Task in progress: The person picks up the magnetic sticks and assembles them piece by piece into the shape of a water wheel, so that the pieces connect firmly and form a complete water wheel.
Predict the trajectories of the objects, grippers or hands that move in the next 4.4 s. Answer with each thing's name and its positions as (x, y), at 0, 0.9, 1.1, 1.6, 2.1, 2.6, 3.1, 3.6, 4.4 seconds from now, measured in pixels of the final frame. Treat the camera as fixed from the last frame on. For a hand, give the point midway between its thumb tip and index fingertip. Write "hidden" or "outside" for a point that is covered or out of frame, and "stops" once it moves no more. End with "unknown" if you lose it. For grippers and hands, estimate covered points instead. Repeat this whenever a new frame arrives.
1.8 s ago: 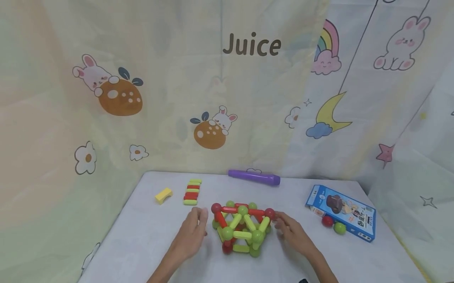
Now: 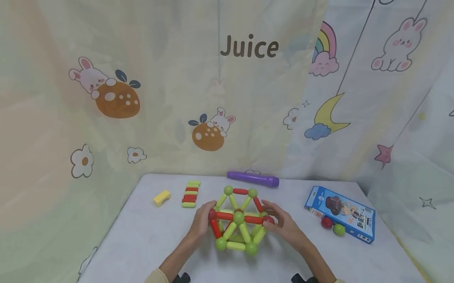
lime green magnetic stick: (189, 204) (189, 204) (189, 204) (189, 204) (189, 204) (189, 205) (193, 206) (225, 213) (232, 220)
left hand: (219, 206) (224, 205) (224, 205) (223, 204) (188, 202) (186, 210) (191, 209) (224, 212) (233, 218)
right hand: (263, 211) (262, 216) (262, 216) (261, 217) (270, 224) stops

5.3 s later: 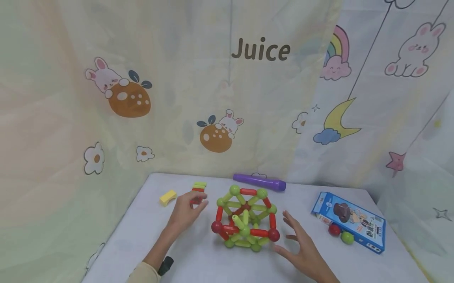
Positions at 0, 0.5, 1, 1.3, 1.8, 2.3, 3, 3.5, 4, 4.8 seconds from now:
red magnetic stick: (196, 201) (195, 202) (201, 208) (211, 203) (229, 201) (232, 201) stops
green magnetic ball: (348, 237) (348, 237) (348, 237) (348, 237) (348, 237) (348, 237) (348, 237) (348, 237) (346, 238) (316, 230)
left hand: (209, 203) (193, 205) (200, 211) (210, 208) (228, 204) (235, 205) (236, 208) (212, 204) (225, 232) (228, 240)
right hand: (279, 228) (281, 232) (277, 228) (275, 225) (274, 225) (273, 226) (273, 226) (282, 228) (344, 234) unknown

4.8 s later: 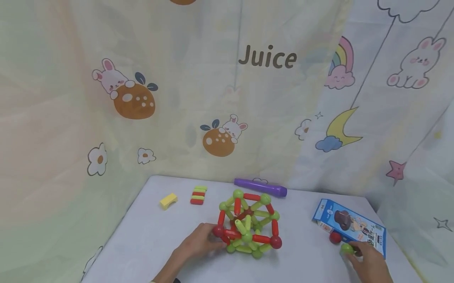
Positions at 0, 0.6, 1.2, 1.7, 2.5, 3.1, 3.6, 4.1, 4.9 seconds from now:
green magnetic ball: (319, 237) (294, 229) (247, 225) (238, 222) stops
red magnetic stick: (196, 202) (196, 202) (196, 202) (196, 202) (196, 202) (196, 202) (196, 202) (198, 203) (199, 226)
left hand: (229, 245) (227, 233) (227, 224) (228, 227) (228, 227) (221, 218) (193, 202) (194, 206) (195, 230)

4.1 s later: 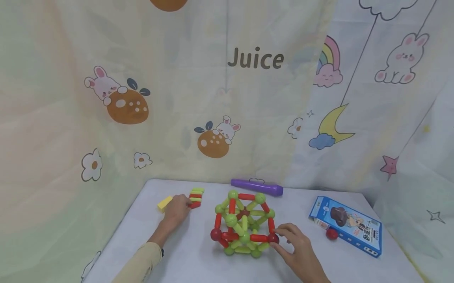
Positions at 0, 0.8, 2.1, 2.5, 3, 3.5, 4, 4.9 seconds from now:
red magnetic stick: (194, 205) (196, 228) (242, 281) (242, 280) (242, 280) (242, 280) (242, 281) (252, 263)
left hand: (191, 208) (192, 232) outside (235, 266) (224, 225) stops
right hand: (272, 240) (272, 240) (272, 240) (272, 240) (272, 240) (266, 258) outside (257, 263)

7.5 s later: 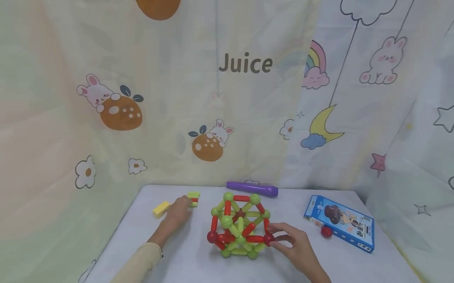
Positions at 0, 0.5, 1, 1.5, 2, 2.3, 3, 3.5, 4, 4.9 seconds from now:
lime green magnetic stick: (192, 204) (192, 210) (192, 219) (196, 237) (211, 267) (228, 276) (243, 281) stops
left hand: (192, 211) (189, 210) (190, 222) (193, 239) (208, 267) (226, 277) (240, 282) outside (220, 233) (220, 226)
right hand: (270, 236) (269, 236) (269, 234) (269, 236) (269, 235) (270, 235) (274, 238) (273, 238) (272, 239) (273, 246)

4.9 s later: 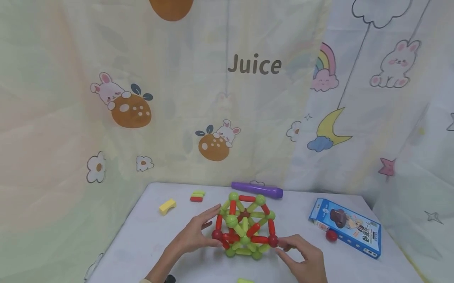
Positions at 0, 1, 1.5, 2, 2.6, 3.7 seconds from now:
lime green magnetic stick: (245, 281) (245, 282) (253, 273) (270, 226) (268, 207) (262, 210)
right hand: (277, 247) outside (261, 272) (281, 228) (278, 210) (265, 215)

